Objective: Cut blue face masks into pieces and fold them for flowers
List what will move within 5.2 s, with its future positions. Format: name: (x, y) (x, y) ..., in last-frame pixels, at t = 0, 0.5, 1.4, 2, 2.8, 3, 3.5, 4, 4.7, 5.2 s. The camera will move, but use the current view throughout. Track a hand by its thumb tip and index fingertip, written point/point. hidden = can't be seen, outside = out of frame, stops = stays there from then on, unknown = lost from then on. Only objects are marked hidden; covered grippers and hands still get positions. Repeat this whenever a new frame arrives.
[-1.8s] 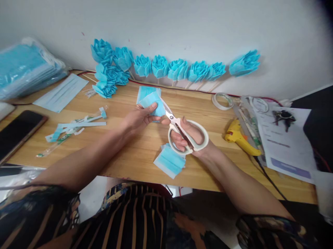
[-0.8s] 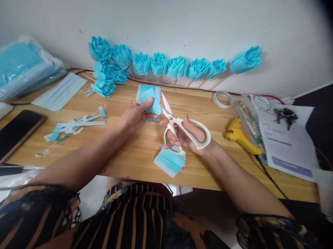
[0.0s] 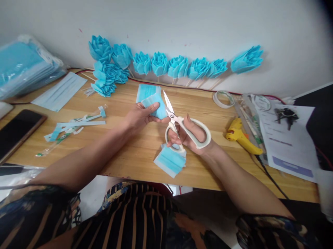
left hand: (164, 102)/(161, 106) (164, 102)/(161, 106) (160, 96)/(160, 103) (161, 97)/(158, 104) (165, 103)/(161, 110) (163, 100)/(160, 106) (162, 99)/(160, 106) (162, 98)/(159, 105) stops
right hand: (185, 109)/(160, 123) (183, 112)/(162, 125) (186, 112)/(159, 122) (185, 114)/(167, 127) (185, 113)/(159, 118) (184, 112)/(160, 114) (183, 115)/(160, 115) (186, 111)/(162, 122) (184, 115)/(161, 125) (184, 116)/(160, 124)

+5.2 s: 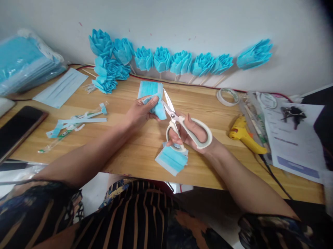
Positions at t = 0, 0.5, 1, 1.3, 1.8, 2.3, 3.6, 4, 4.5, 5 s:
white-handled scissors: (180, 124) (179, 123) (181, 124) (181, 124) (180, 125) (181, 122) (182, 123) (182, 124) (181, 123) (203, 114)
folded blue and white mask piece: (159, 107) (159, 107) (158, 106) (157, 106) (157, 106) (157, 106) (156, 105) (155, 104) (155, 105) (148, 97)
left hand: (164, 93)/(160, 103) (165, 96)/(163, 104) (164, 93)/(161, 102) (163, 93)/(160, 102) (163, 92)/(158, 102) (164, 93)/(158, 104) (163, 92)/(156, 102) (163, 93)/(156, 102) (162, 93)/(154, 102) (151, 83)/(151, 92)
right hand: (188, 113)/(162, 121) (187, 112)/(162, 116) (186, 113)/(163, 110) (183, 114)/(163, 110) (180, 117)/(164, 112) (191, 109)/(170, 125) (188, 113)/(166, 114) (182, 116)/(167, 116) (195, 109)/(164, 122) (217, 103)/(180, 107)

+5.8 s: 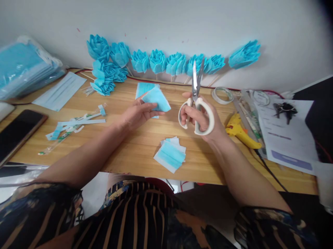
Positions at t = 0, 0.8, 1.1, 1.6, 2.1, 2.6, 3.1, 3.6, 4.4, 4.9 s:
white-handled scissors: (196, 102) (190, 108) (174, 121) (183, 113) (204, 98) (196, 101) (187, 117) (179, 122) (180, 119) (181, 118)
folded blue and white mask piece: (157, 100) (166, 109) (164, 109) (167, 111) (171, 103) (162, 108) (153, 102) (153, 103) (160, 105) (159, 103)
left hand: (160, 103)/(160, 91) (167, 112)/(169, 101) (170, 115)/(169, 113) (166, 116)/(171, 101) (160, 105)/(164, 104) (158, 98)/(155, 101) (149, 89)/(153, 92) (151, 90)/(155, 92) (160, 99)/(156, 103) (158, 96)/(157, 97)
right hand: (183, 107)/(182, 96) (174, 114)/(180, 100) (166, 124)/(165, 114) (173, 116)/(175, 105) (189, 100)/(195, 90) (188, 97)/(188, 97) (188, 109)/(170, 117) (175, 117)/(165, 123) (184, 114)/(166, 118) (187, 110)/(165, 118)

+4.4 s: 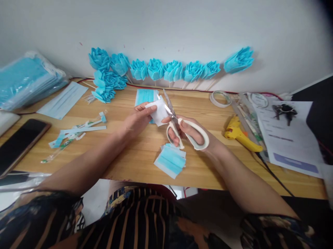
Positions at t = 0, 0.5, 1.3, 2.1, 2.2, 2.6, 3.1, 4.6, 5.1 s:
white-handled scissors: (178, 124) (179, 123) (180, 124) (176, 125) (175, 126) (172, 128) (173, 127) (175, 127) (179, 124)
folded blue and white mask piece: (159, 111) (157, 110) (157, 110) (156, 111) (154, 113) (151, 116) (150, 116) (150, 115) (147, 113)
left hand: (158, 106)/(155, 110) (156, 103)/(156, 103) (155, 102)/(155, 102) (154, 99)/(157, 98) (155, 101)/(160, 99) (159, 106)/(157, 109) (159, 106)/(157, 108) (159, 107)/(154, 112) (157, 106)/(151, 109)
right hand: (181, 121)/(164, 124) (184, 117)/(164, 124) (180, 118)/(165, 122) (181, 118)/(161, 126) (181, 119)/(160, 127) (177, 123)/(159, 129) (175, 122)/(162, 127) (175, 121)/(163, 128) (191, 116)/(163, 125)

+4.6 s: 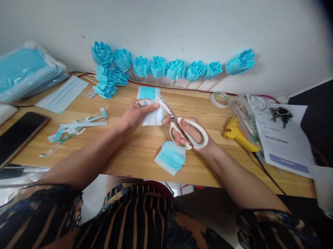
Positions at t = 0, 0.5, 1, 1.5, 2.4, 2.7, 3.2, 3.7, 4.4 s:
white-handled scissors: (178, 124) (183, 121) (197, 111) (195, 113) (199, 113) stops
folded blue and white mask piece: (152, 113) (149, 110) (153, 113) (157, 115) (163, 119) (167, 124) (169, 120) (168, 119) (169, 113)
left hand: (162, 104)/(156, 109) (159, 103)/(153, 106) (163, 104)/(155, 108) (167, 107)/(160, 110) (170, 111)/(166, 117) (173, 120)/(168, 125) (172, 116)/(168, 119) unknown
right hand: (178, 118)/(164, 125) (194, 114)/(166, 122) (194, 114)/(195, 103) (196, 109)/(202, 106) (171, 119)/(176, 126) (170, 119)/(175, 120) (184, 107)/(179, 119) (169, 118)/(174, 124) (178, 112)/(183, 123)

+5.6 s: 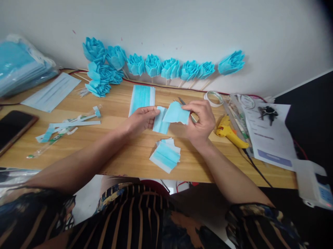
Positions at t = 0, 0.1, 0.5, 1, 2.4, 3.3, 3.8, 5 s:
folded blue and white mask piece: (170, 116) (169, 116) (163, 118) (162, 114) (163, 113) (162, 111) (162, 112) (165, 115)
left hand: (165, 110)/(162, 116) (164, 106)/(165, 116) (163, 105)/(163, 114) (166, 115)/(160, 110) (163, 109)/(158, 111) (164, 110)/(160, 110) stops
right hand: (187, 109)/(180, 109) (187, 110)/(180, 110) (176, 114)/(166, 118) (164, 117)/(163, 119) (168, 111)/(171, 116) (166, 115)/(168, 117) (171, 113)/(165, 114) (170, 114)/(169, 117)

